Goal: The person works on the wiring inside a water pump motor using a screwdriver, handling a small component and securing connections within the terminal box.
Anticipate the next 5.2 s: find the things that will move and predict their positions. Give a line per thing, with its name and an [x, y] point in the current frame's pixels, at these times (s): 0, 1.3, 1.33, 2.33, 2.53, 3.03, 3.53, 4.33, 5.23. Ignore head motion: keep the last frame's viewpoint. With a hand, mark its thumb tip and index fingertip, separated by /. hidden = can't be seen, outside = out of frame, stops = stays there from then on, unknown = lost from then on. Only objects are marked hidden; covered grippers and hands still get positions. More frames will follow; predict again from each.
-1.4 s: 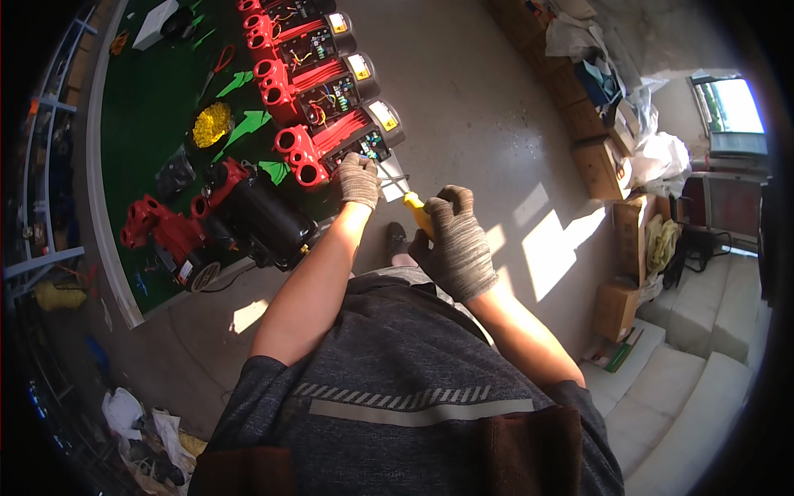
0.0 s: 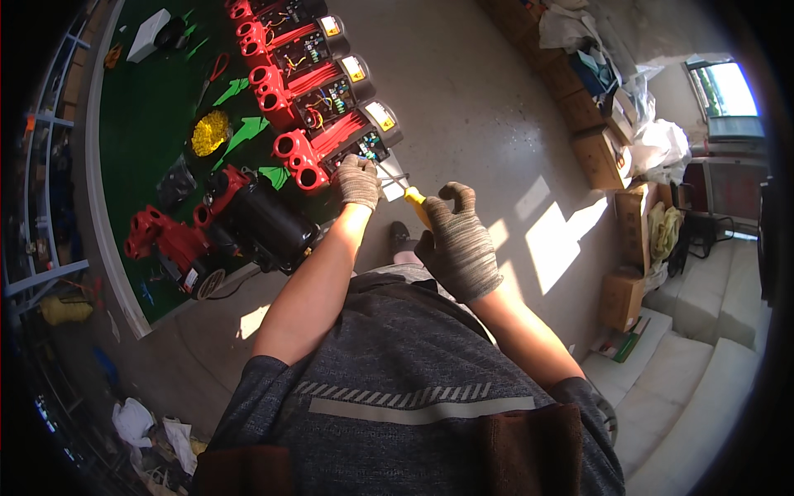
yellow-handled screwdriver: [413, 196] [414, 198] [413, 197] [439, 189] [483, 205] [458, 206] [432, 229] [489, 278] [485, 286]
bundle of colored pump wires: [365, 160] [363, 159] [362, 159] [359, 162] [351, 175] [350, 180] stops
left hand: [374, 155]/[371, 156] [375, 155]/[370, 156] [374, 156]/[369, 156] [363, 158]/[360, 155] [364, 189]/[360, 177] [346, 187]/[339, 185] [367, 207]/[366, 209] [258, 237]/[262, 233] [269, 225]/[274, 226]
right hand: [428, 221]/[431, 196] [422, 219]/[422, 200] [422, 219]/[422, 201] [450, 208]/[450, 187] [491, 218]/[490, 199] [448, 224]/[448, 218] [421, 242]/[420, 237] [477, 279]/[480, 279] [471, 289]/[476, 289]

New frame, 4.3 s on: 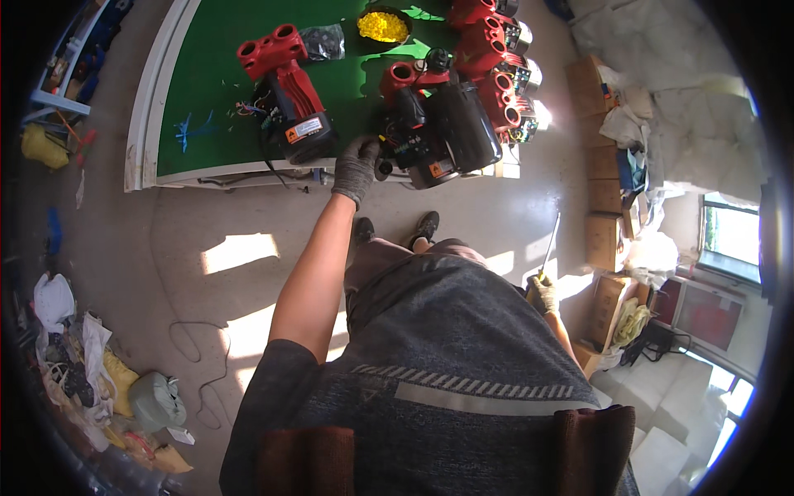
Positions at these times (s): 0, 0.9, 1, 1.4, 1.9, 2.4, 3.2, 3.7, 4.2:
yellow-handled screwdriver: [541, 274] [536, 279] [536, 279] [535, 285] [538, 286] [533, 287] [527, 288] [527, 260] [528, 218]
left hand: [376, 139]/[379, 138] [394, 135]/[393, 140] [393, 136]/[393, 141] [388, 138]/[389, 143] [382, 142]/[383, 142] [388, 137]/[382, 131] [377, 127]/[377, 121] [420, 193]/[420, 184] [466, 147]/[458, 144]
right hand: [530, 272]/[533, 273] [524, 279]/[527, 280] [524, 278]/[526, 280] [523, 284]/[525, 285] [524, 284]/[527, 285] [521, 286]/[523, 286] [515, 288]/[517, 288] [517, 262]/[519, 259] [520, 223]/[522, 221]

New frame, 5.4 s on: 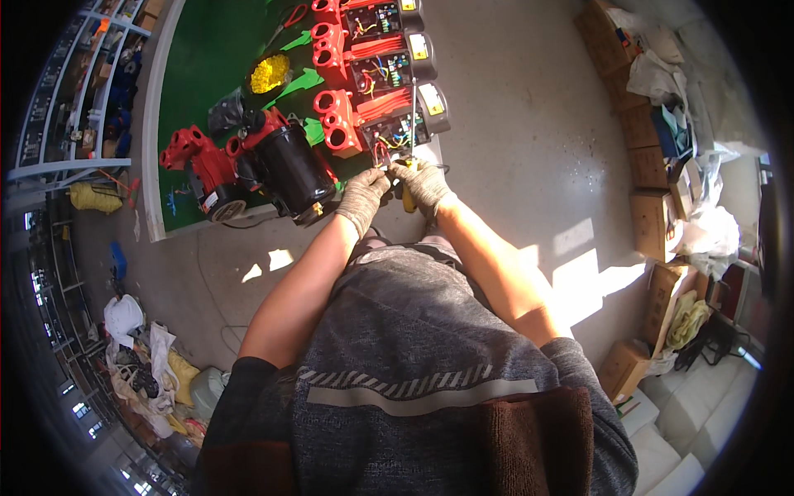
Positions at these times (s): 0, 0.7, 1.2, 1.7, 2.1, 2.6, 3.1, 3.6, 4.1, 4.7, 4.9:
yellow-handled screwdriver: [411, 162] [424, 154] [465, 180] [485, 207] [474, 199] [461, 193] [454, 191] [450, 185] [484, 189] stops
bundle of colored pump wires: [382, 155] [393, 147] [390, 144] [394, 143] [393, 141] [392, 141] [386, 141] [405, 137] hidden hidden hidden
left hand: [390, 175]/[393, 174] [397, 156]/[399, 148] [403, 150]/[402, 148] [407, 151]/[406, 145] [405, 147]/[402, 142] [404, 146]/[402, 143] [402, 145]/[401, 143] [427, 137]/[427, 137] [459, 115]/[453, 113] [437, 114]/[432, 108] [449, 113]/[443, 113]
right hand: [392, 162]/[392, 166] [410, 161]/[411, 154] [456, 188]/[463, 174] [486, 237]/[496, 210] [483, 231]/[494, 203] [469, 223]/[480, 196] [465, 220]/[465, 193] [473, 200]/[465, 182] [503, 196]/[510, 189] [504, 186]/[507, 187] [512, 187]/[514, 193]

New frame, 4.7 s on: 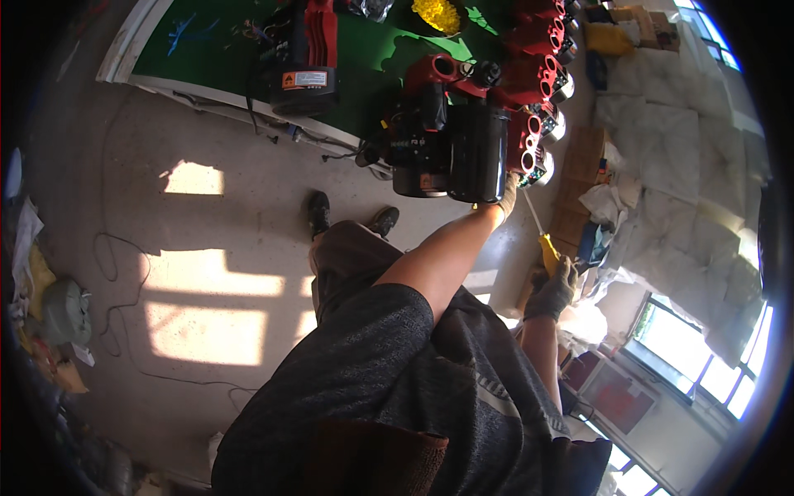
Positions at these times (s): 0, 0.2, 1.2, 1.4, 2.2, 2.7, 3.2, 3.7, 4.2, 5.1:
yellow-handled screwdriver: [545, 241] [542, 241] [540, 243] [539, 242] [538, 242] [527, 238] [527, 235] [532, 232] [532, 230] [496, 187]
bundle of colored pump wires: hidden hidden hidden hidden hidden [504, 171] [486, 164] stops
left hand: [518, 162]/[505, 149] [515, 163]/[499, 154] [509, 165]/[504, 157] [510, 164]/[505, 155] [510, 163]/[507, 157] [500, 177]/[498, 173] [485, 167]/[484, 165] [480, 163]/[479, 161] [480, 167]/[481, 163] [477, 170]/[482, 166]
right hand: [566, 253]/[563, 253] [567, 255]/[559, 257] [561, 259]/[550, 262] [560, 257]/[549, 260] [558, 255]/[546, 260] [539, 253]/[531, 252] [537, 251]/[529, 247] [536, 246]/[536, 237] [536, 248]/[536, 239] [492, 185]/[494, 176]

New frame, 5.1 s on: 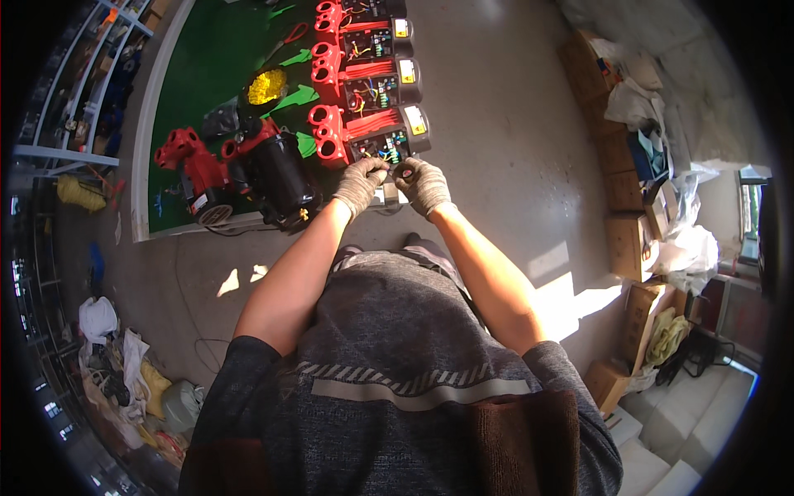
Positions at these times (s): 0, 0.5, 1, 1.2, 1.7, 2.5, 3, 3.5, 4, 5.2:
yellow-handled screwdriver: [406, 174] [484, 177] [516, 181] [518, 180] [498, 129] [481, 131] [472, 134] [431, 111] [419, 116] [398, 120]
left hand: [385, 170]/[389, 164] [375, 150]/[377, 142] [360, 89]/[355, 90] [377, 96]/[371, 102] [368, 96]/[370, 95] [374, 99]/[379, 96] [374, 101]/[373, 100] [375, 99]/[376, 96] [372, 104]/[375, 101] [370, 106]/[372, 104]
right hand: [396, 175]/[400, 165] [467, 174]/[478, 171] [545, 182]/[551, 181] [544, 194]/[551, 190] [524, 140]/[527, 134] [507, 141]/[509, 134] [491, 148]/[498, 137] [439, 135]/[452, 109] [420, 145]/[435, 119] [388, 137]/[416, 136]

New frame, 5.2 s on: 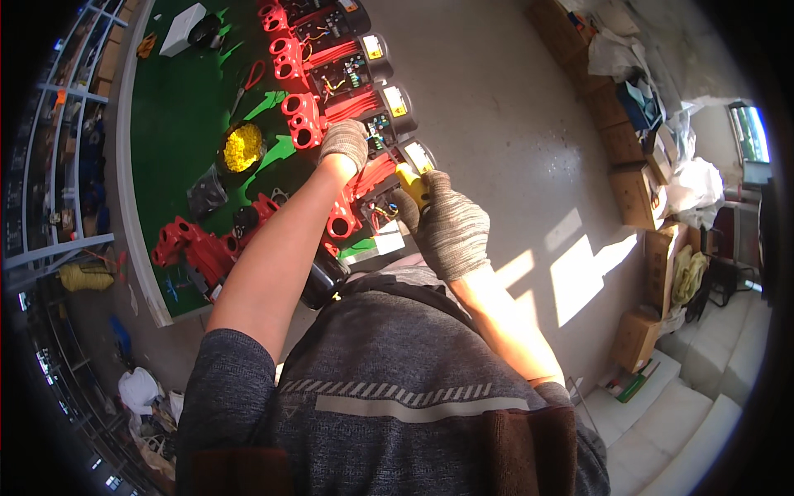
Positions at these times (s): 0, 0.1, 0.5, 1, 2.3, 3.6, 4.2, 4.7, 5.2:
yellow-handled screwdriver: [406, 172] [399, 174] [409, 172] [414, 171] [452, 163] [464, 150] [424, 174] [439, 178] [425, 174]
left hand: [360, 140]/[361, 135] [361, 140]/[362, 135] [360, 142]/[360, 134] [357, 142]/[358, 134] [369, 143]/[369, 140] [371, 141]/[376, 135] stops
right hand: [401, 198]/[428, 185] [396, 202]/[415, 189] [407, 198]/[431, 176] [412, 193]/[440, 172] [468, 177]/[479, 158] [394, 141]/[385, 128] [400, 139]/[395, 126] [388, 144]/[389, 141] [386, 142]/[385, 134]

